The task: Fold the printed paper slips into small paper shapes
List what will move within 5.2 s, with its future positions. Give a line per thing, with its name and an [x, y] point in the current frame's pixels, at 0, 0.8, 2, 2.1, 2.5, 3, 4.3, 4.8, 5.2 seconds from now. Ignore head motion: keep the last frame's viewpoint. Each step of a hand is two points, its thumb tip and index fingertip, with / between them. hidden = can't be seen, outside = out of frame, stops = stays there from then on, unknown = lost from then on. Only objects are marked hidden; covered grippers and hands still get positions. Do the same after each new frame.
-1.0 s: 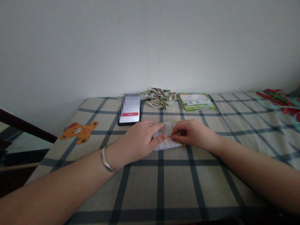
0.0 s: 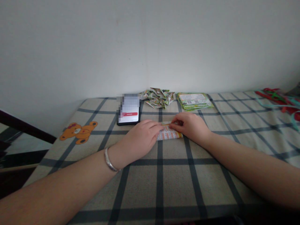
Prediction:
left hand: [159, 133]/[165, 129] [158, 132]/[163, 127] [158, 132]/[161, 125] [157, 131]/[161, 124] [156, 128]/[158, 122] [154, 125]/[156, 122] [153, 124]/[154, 125] stops

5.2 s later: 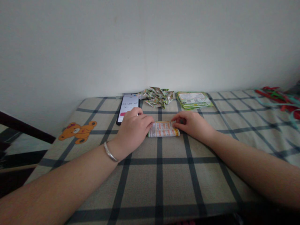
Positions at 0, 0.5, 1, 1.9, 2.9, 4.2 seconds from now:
left hand: [152, 123]/[151, 125] [153, 123]/[151, 124] [154, 125]/[156, 127] [160, 133]/[154, 131] [158, 136]/[161, 137] [154, 139]/[158, 143]
right hand: [173, 124]/[172, 123] [173, 124]/[172, 122] [174, 125]/[166, 130] [165, 134]/[169, 132] [165, 134]/[166, 130] [175, 140]/[173, 143]

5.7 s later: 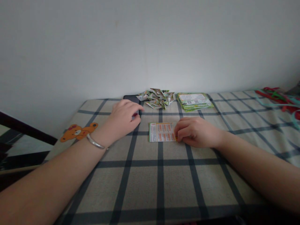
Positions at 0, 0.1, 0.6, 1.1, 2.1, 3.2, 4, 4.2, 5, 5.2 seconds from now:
printed paper slip: [164, 132] [164, 131] [163, 130] [164, 130] [163, 131] [162, 126] [164, 125] [165, 126] [170, 130] [170, 131]
left hand: [140, 115]/[144, 112] [151, 124]/[152, 122] [158, 138]/[164, 140] [149, 138]/[156, 145] [148, 138]/[151, 142] [152, 133]/[152, 135] [158, 137]/[160, 134] [157, 139]/[162, 135] [155, 138]/[162, 134] [154, 138]/[161, 134]
right hand: [183, 138]/[181, 144] [182, 137]/[179, 143] [176, 140]/[167, 141] [183, 141]/[178, 144] [179, 141]/[173, 140] [170, 138]/[169, 133] [172, 131]/[175, 132] [172, 137]/[174, 137] [183, 141]/[175, 143] [184, 141]/[176, 143]

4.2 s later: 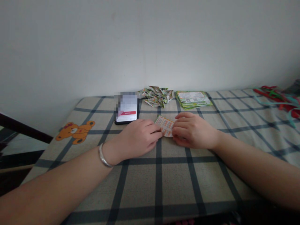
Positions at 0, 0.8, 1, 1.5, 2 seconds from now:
printed paper slip: [166, 126] [171, 131] [172, 131] [171, 132] [171, 135]
right hand: [174, 137]/[175, 137] [185, 142]/[177, 144] [186, 142]/[178, 144] [183, 141]/[175, 142] [173, 134]/[167, 131]

